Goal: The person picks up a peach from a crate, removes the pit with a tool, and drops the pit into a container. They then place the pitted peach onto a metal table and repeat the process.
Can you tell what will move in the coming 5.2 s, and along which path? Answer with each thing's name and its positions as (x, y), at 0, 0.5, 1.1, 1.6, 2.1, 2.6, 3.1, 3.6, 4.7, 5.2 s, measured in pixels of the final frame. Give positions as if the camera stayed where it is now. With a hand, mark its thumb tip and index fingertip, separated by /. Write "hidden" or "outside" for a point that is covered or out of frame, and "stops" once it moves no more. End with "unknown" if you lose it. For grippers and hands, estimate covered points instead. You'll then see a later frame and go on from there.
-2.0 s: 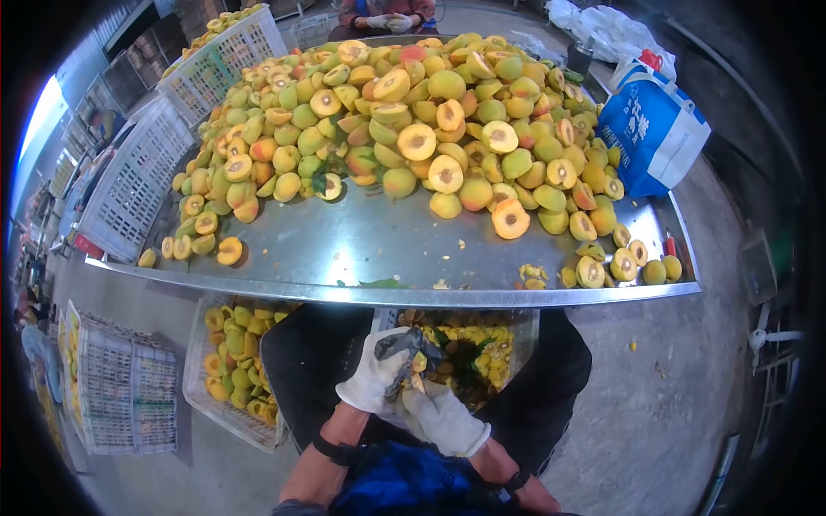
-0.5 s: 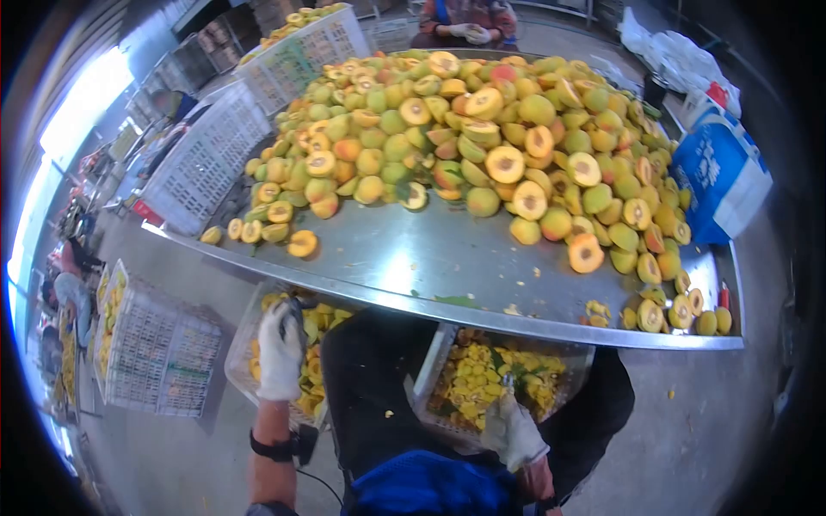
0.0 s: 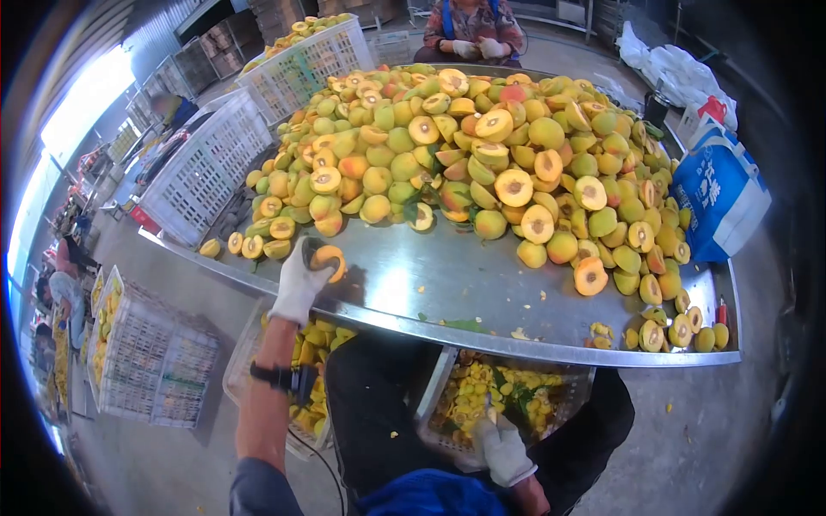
metal pitting tool: (490, 412) (500, 383) (474, 412) (474, 414) (480, 413) (499, 419) (521, 403) (521, 407) (484, 416) (481, 419)
orange-fleshed peach half: (329, 263) (475, 395) (472, 397) (480, 401) (487, 396) (464, 394) hidden hidden hidden hidden
green-yellow peach half: (489, 224) (489, 224) (489, 224) (489, 224) (489, 224) (489, 224) (489, 224) (502, 241) (478, 396) (484, 399)
left hand: (336, 271)/(324, 248) (448, 378)/(477, 368) (454, 393)/(474, 377) (472, 380)/(481, 383) (474, 386)/(490, 374) (433, 354)/(469, 367) (425, 293)/(423, 256) (509, 255)/(500, 230) (476, 386)/(478, 375) (480, 393)/(491, 378)
right hand: (482, 422)/(475, 426) (479, 399)/(474, 393) (466, 425)/(475, 416) (468, 428)/(475, 414) (472, 428)/(460, 426) (502, 428)/(481, 448) (516, 412)/(502, 424) (515, 410)/(502, 421) (475, 434)/(478, 420) (473, 433)/(465, 431)

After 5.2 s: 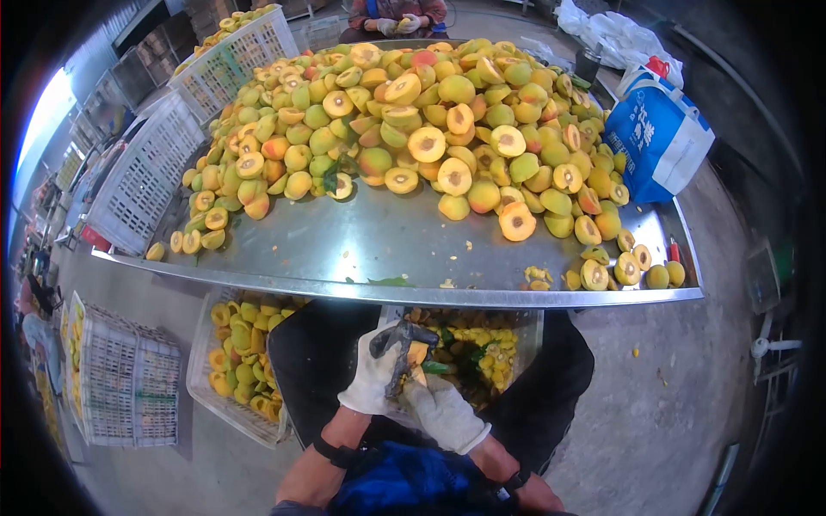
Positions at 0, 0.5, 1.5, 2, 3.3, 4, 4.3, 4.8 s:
metal pitting tool: (418, 374) (418, 379) (431, 404) (442, 385) (484, 341) (472, 359) (482, 342) (444, 367)
green-yellow peach half: (416, 352) (423, 362) (351, 354) (359, 334) hidden hidden hidden hidden
peach half with pit: (454, 177) (454, 177) (454, 177) (454, 177) (454, 177) (442, 350) (437, 351) (434, 352)
round yellow peach half: (453, 206) (453, 206) (453, 206) (453, 206) (443, 216) (445, 228) stops
left hand: (405, 343)/(419, 329) (425, 354)/(430, 341) (303, 321)/(345, 320) (326, 312)/(354, 307) (446, 227)/(446, 197) (453, 357)/(455, 338) (433, 337)/(436, 329) (418, 337)/(434, 335)
right hand: (411, 388)/(406, 388) (410, 394)/(406, 409) (421, 423)/(418, 430) (446, 395)/(457, 389) (480, 349)/(483, 353) (471, 369)/(457, 378) (479, 352)/(465, 367) (439, 382)/(445, 377)

